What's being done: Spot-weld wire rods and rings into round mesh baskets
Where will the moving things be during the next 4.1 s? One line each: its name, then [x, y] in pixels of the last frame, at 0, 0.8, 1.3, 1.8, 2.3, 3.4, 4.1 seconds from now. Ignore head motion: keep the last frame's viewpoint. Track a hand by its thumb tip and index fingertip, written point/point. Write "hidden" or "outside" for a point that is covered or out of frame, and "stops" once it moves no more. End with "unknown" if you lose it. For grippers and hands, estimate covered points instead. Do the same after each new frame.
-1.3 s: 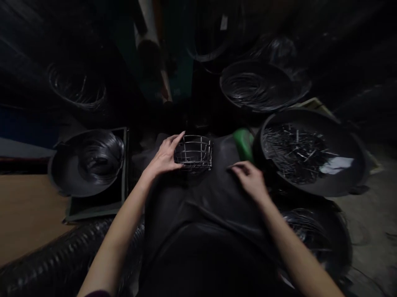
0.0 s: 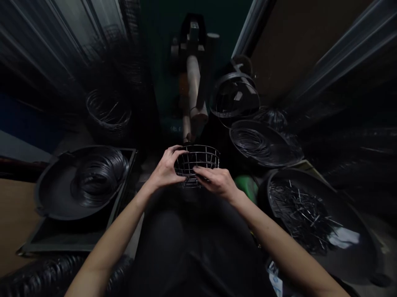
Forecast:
round wire mesh basket: [198, 165] [195, 155] [192, 158] [191, 152] [190, 147] [198, 171] [193, 159]
left hand: [184, 175]/[187, 152] [183, 166]/[185, 144] [184, 164]/[184, 142] [186, 157]/[180, 127] [186, 147]/[179, 118] [191, 182]/[194, 164] [187, 169]/[186, 148]
right hand: [197, 175]/[191, 170] [195, 166]/[189, 161] [193, 162]/[188, 157] [200, 151]/[203, 153] [198, 139]/[201, 141] [200, 177]/[199, 174] [196, 166]/[190, 159]

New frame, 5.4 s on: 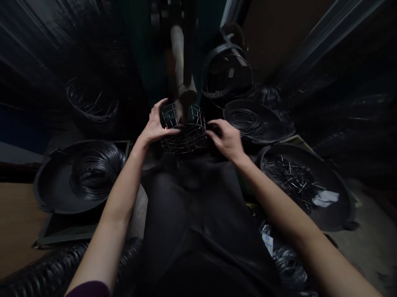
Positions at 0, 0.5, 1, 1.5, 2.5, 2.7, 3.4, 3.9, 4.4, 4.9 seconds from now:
round wire mesh basket: [184, 128] [189, 139] [194, 149] [198, 158] [198, 158] [194, 157] [187, 148] [188, 145] [188, 141] [187, 141]
right hand: [212, 133]/[211, 127] [263, 178]/[266, 178] [267, 172]/[266, 169] [274, 176]/[277, 174] [207, 168]/[205, 167] [195, 169]/[191, 158] [192, 157]/[186, 151] [196, 152]/[186, 147] [192, 146]/[186, 143] [192, 145]/[186, 141]

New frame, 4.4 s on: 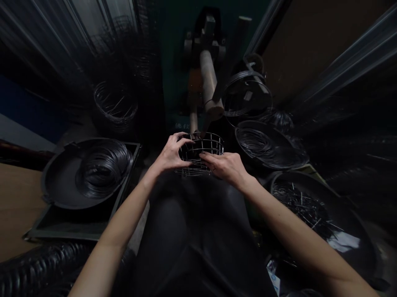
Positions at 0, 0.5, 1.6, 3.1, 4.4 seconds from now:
round wire mesh basket: [200, 153] [199, 153] [196, 139] [201, 160] [202, 154]
left hand: [192, 163]/[193, 144] [191, 161]/[193, 140] [182, 157]/[169, 129] [190, 172]/[194, 151] unknown
right hand: [204, 159]/[198, 155] [204, 158]/[199, 153] [243, 181]/[235, 187] [203, 172]/[198, 160] [205, 161]/[198, 155]

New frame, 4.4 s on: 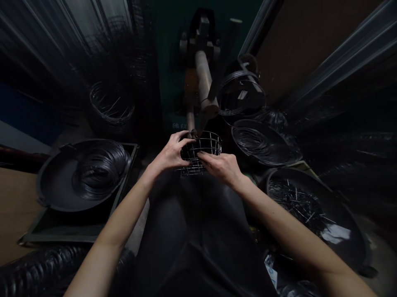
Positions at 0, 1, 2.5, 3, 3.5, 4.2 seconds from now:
round wire mesh basket: [200, 153] [196, 148] hidden hidden [208, 166] [207, 169]
right hand: [202, 159]/[196, 154] [207, 145]/[206, 145] [267, 201]/[269, 200] unknown

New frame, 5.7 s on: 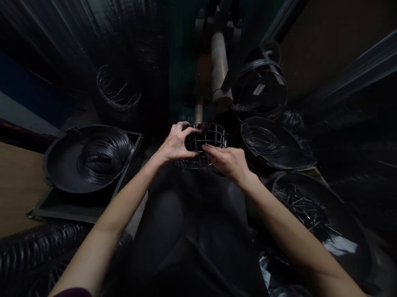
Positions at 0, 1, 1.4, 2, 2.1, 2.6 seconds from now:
round wire mesh basket: [204, 145] [202, 133] [194, 137] [204, 155] [204, 155] [203, 149]
left hand: [196, 153]/[198, 133] [195, 137]/[191, 108] [180, 148]/[167, 120] [193, 167]/[196, 148] [194, 165]/[197, 145] [194, 157]/[198, 137]
right hand: [207, 151]/[201, 145] [230, 132]/[226, 133] [235, 199]/[230, 198] [201, 168]/[199, 157] [204, 169]/[199, 155] [210, 157]/[201, 150]

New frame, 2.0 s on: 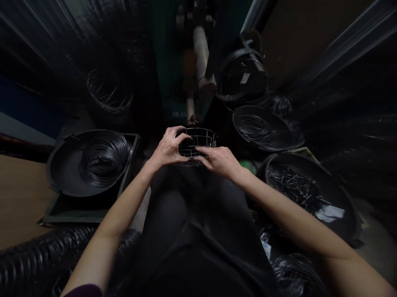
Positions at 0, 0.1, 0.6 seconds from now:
left hand: [189, 158]/[190, 140] [189, 156]/[190, 138] [189, 149]/[190, 130]
right hand: [196, 157]/[193, 149] [199, 159]/[194, 147] [203, 147]/[194, 142]

